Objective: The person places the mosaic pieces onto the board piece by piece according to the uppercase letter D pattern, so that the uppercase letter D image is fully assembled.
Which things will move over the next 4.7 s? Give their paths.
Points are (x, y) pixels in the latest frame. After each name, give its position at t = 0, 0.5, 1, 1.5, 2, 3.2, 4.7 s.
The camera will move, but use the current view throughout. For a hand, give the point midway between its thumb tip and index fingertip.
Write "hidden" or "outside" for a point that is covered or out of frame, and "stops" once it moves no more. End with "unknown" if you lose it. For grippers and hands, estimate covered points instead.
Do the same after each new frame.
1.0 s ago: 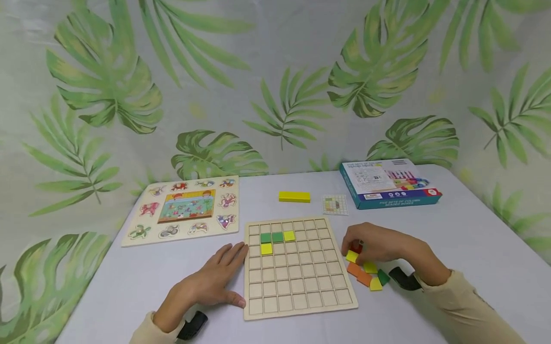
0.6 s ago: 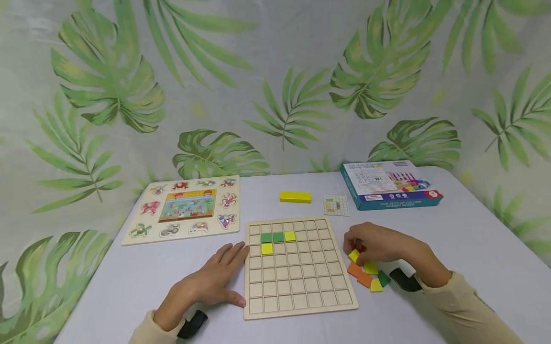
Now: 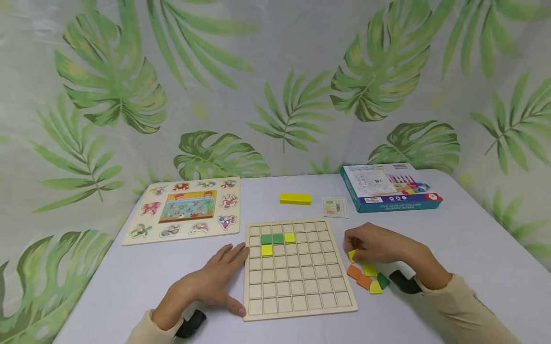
yellow square tile: (353, 255) (354, 252) (339, 250) (322, 249) (311, 250) (286, 252) (268, 261)
right hand: (352, 255) (353, 251) (339, 248) (322, 247) (313, 248) (288, 247) (274, 262)

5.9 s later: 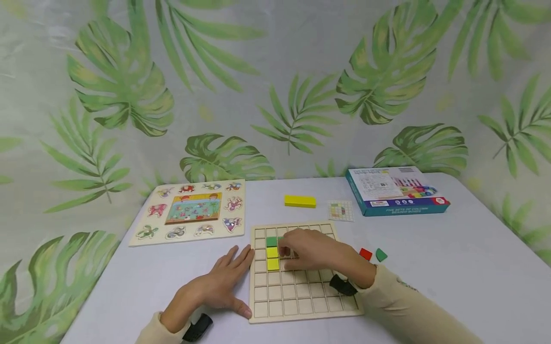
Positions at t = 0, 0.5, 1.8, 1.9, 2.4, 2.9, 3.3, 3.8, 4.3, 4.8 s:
right hand: (288, 262) (326, 260) (371, 273) (371, 274) (374, 273) (375, 272) (376, 274) (377, 275) (376, 276) (371, 269)

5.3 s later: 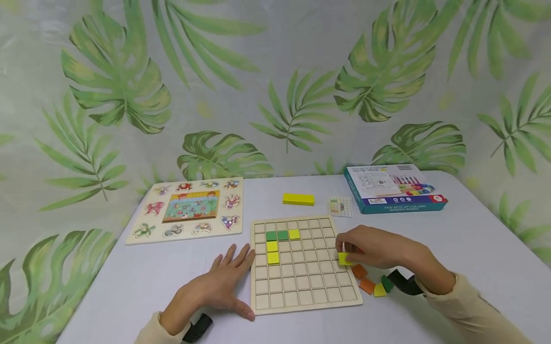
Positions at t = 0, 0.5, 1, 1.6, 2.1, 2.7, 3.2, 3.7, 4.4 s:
yellow square tile: (344, 259) (320, 258) (290, 263) (274, 269) (274, 270) (273, 269) stops
right hand: (343, 258) (321, 256) (293, 259) (281, 264) (282, 269) (283, 272) (284, 269) (299, 266) (340, 269)

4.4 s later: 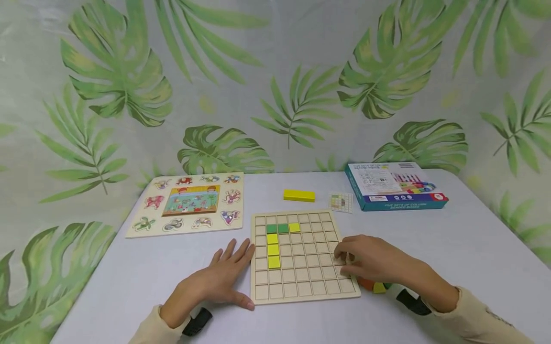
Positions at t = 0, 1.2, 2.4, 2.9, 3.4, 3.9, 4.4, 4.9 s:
orange square tile: hidden (359, 267) (343, 262) (307, 265) (279, 272) (275, 276) stops
right hand: (340, 266) (360, 267) (342, 264) (310, 267) (284, 271) (279, 277) stops

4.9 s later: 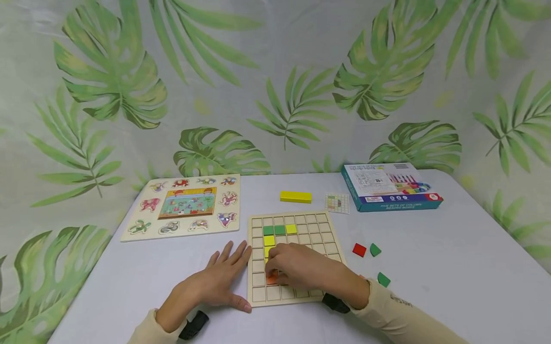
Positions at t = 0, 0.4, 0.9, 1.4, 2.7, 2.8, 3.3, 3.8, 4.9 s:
orange square tile: hidden hidden hidden hidden (361, 280) (361, 280) (361, 277) (355, 267) (326, 262)
right hand: (275, 280) (292, 280) (325, 279) (346, 281) (364, 284) (365, 283) (364, 279) (355, 272) (328, 264)

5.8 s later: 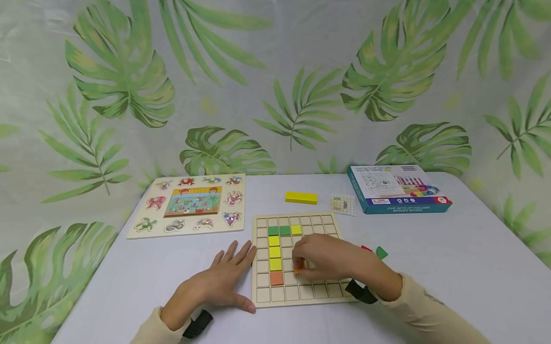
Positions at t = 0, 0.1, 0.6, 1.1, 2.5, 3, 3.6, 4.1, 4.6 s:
orange square tile: (300, 269) (296, 269) (290, 277) stops
right hand: (302, 272) (300, 272) (295, 278) (294, 278) (298, 280) (338, 261) (378, 285) (388, 288) (387, 286)

